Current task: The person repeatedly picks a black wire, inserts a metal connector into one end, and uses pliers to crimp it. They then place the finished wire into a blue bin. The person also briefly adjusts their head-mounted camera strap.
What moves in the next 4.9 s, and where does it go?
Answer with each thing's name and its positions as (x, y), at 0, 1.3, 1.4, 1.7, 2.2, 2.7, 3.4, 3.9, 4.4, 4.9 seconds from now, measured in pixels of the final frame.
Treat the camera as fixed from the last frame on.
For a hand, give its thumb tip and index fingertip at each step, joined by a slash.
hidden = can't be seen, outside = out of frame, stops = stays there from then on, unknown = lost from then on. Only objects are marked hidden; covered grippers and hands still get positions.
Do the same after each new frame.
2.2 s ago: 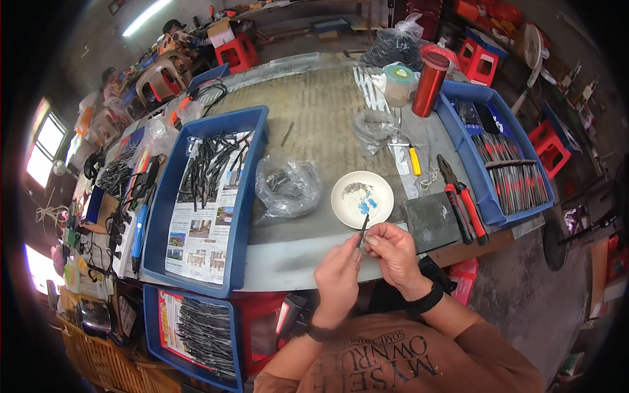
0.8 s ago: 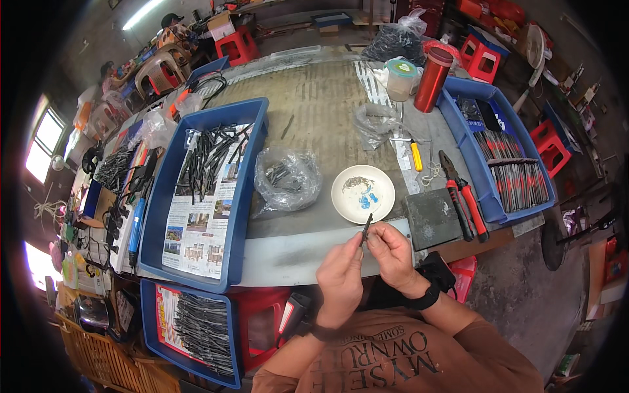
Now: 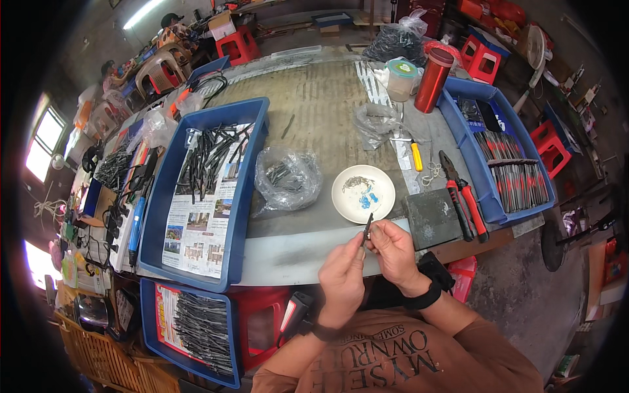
black plastic strip: (366, 232) (367, 232) (367, 232) (368, 232) (367, 233) (369, 233) (363, 232) (350, 234) (348, 236) (346, 239)
right hand: (373, 228)/(364, 234) (369, 239)/(367, 239) (369, 239)/(367, 240) (367, 241)/(367, 238) (367, 241)/(369, 242) (370, 236)/(371, 240) (373, 232)/(370, 237) (380, 231)/(387, 234) (376, 238)/(386, 233) (390, 228)/(390, 224)

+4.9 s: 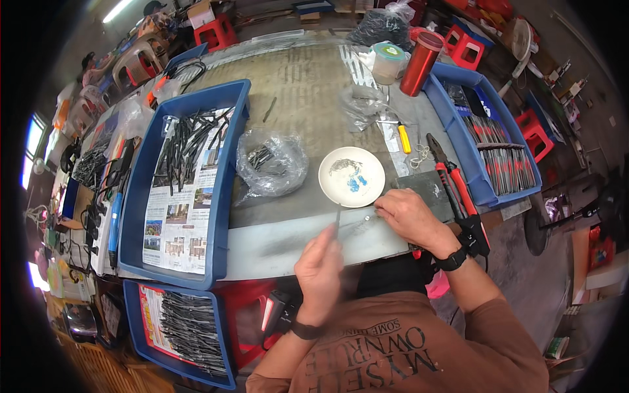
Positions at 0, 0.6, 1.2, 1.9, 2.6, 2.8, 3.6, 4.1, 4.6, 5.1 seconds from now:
black plastic strip: (336, 225) (338, 226) (340, 225) (353, 224) (352, 222) (353, 222) (356, 223) stops
small metal connector: (367, 218) (367, 217) (364, 216) (357, 227) (358, 224) (358, 223) (359, 224) (359, 225) hidden hidden
left hand: (335, 245)/(331, 224) (337, 244)/(334, 226) (339, 246)/(336, 226) (348, 245)/(348, 225) (349, 244)/(347, 223) (350, 242)/(348, 224) (351, 246)/(350, 225) stops
right hand: (380, 212)/(380, 208) (376, 217)/(376, 219) (369, 217)/(371, 215) (360, 229)/(356, 224) (359, 224)/(353, 229) (358, 224)/(352, 229) (360, 214)/(362, 214) (364, 217)/(363, 215) (360, 226)/(364, 224) (360, 226)/(362, 228)

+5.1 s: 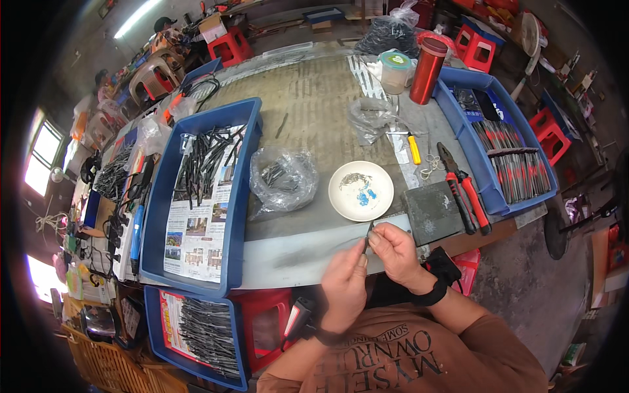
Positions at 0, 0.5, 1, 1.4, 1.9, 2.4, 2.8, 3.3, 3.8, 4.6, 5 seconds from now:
black plastic strip: (368, 237) (366, 235) (368, 237) (371, 238) (375, 237) (376, 235) (363, 237) (375, 239) (381, 239) (399, 222) (437, 193)
red and black pliers: (462, 188) (462, 188) (462, 188) (462, 188) (462, 188) (462, 188) (462, 188) (459, 185) (458, 186) (468, 184) (489, 188)
left hand: (362, 257)/(361, 239) (364, 257)/(361, 239) (360, 258)/(360, 241) (362, 257)/(362, 241) (368, 256)/(369, 239) (368, 252)/(370, 237) (357, 256)/(357, 241) (371, 254)/(373, 247) (380, 253)/(380, 247) (399, 231)/(398, 223) (434, 205)/(433, 197)
right hand: (367, 239)/(370, 241) (368, 238)/(373, 241) (368, 244)/(370, 240) (370, 240)/(374, 239) (376, 238)/(381, 242) (377, 237)/(377, 241) (449, 209)/(451, 203) (466, 221)/(470, 203) (467, 219)/(471, 201) (476, 210)/(475, 184) (498, 243)/(502, 195)

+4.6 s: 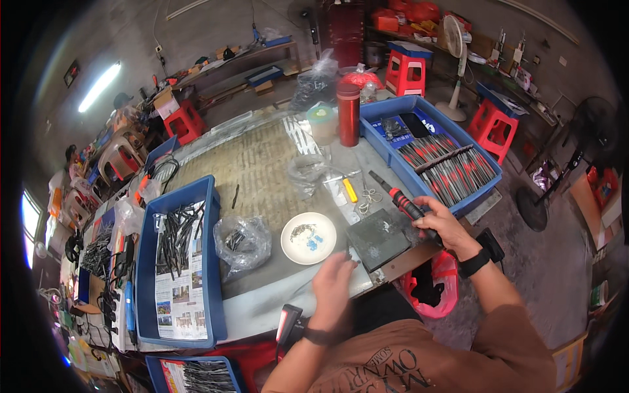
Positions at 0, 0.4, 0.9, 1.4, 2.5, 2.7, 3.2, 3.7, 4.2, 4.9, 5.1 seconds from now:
black plastic strip: (347, 255) (375, 222) (380, 223) (384, 222) (377, 222) (370, 225) (353, 243) (363, 264) (316, 285) outside outside
red and black pliers: (405, 203) (415, 202) (407, 221) (407, 220) (412, 204) (408, 206) (401, 205) (401, 210) stops
left hand: (350, 263)/(347, 257) (375, 232)/(373, 226) (382, 230)/(378, 221) (384, 230)/(380, 223) (377, 230)/(374, 222) (370, 235)/(367, 228) (356, 255)/(353, 248) (364, 273)/(364, 264) (318, 296)/(313, 291) outside outside
right hand: (417, 224)/(413, 201) (438, 245)/(431, 203) (437, 258)/(432, 214) (440, 254)/(432, 212) (430, 238)/(434, 203) (420, 234)/(426, 205) (411, 228)/(416, 208) (365, 262)/(367, 256) (343, 271)/(342, 268) (331, 275)/(334, 276) (331, 274)/(335, 275)

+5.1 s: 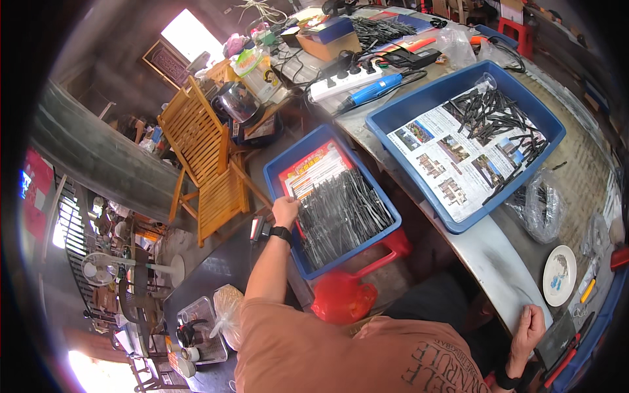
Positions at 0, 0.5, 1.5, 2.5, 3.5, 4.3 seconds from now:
black plastic strip: hidden hidden hidden (519, 252) (530, 286) (528, 279)
left hand: (298, 203)/(296, 205) (297, 212)/(296, 215) (458, 129)/(458, 127) (502, 245)/(505, 243) (535, 284)/(533, 287) (525, 287)/(523, 289)
right hand: (528, 309)/(526, 312) (528, 310)/(525, 313) (519, 312)/(518, 314) (521, 310)/(522, 308) (558, 309)/(562, 303) (563, 289)/(563, 290)

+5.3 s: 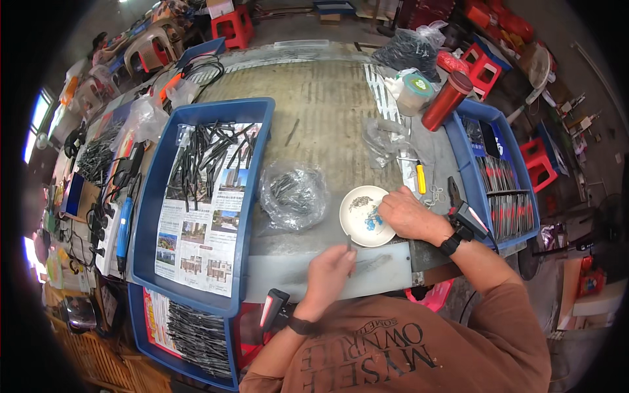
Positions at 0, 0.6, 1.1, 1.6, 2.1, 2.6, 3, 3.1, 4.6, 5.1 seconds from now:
black plastic strip: (349, 247) (359, 228) (355, 227) (356, 228) (362, 233) (364, 234) (365, 236) (364, 236) (365, 241) (365, 242)
left hand: (352, 254)/(354, 259) (364, 236)/(367, 239) (361, 234)/(364, 237) (362, 236)/(365, 237) (366, 240)/(369, 240) (366, 242)/(366, 241) (366, 245)/(365, 238) (366, 245)/(366, 238) (363, 249)/(364, 244) (364, 251)/(365, 244)
right hand: (388, 217)/(388, 216) (377, 234)/(377, 230) stops

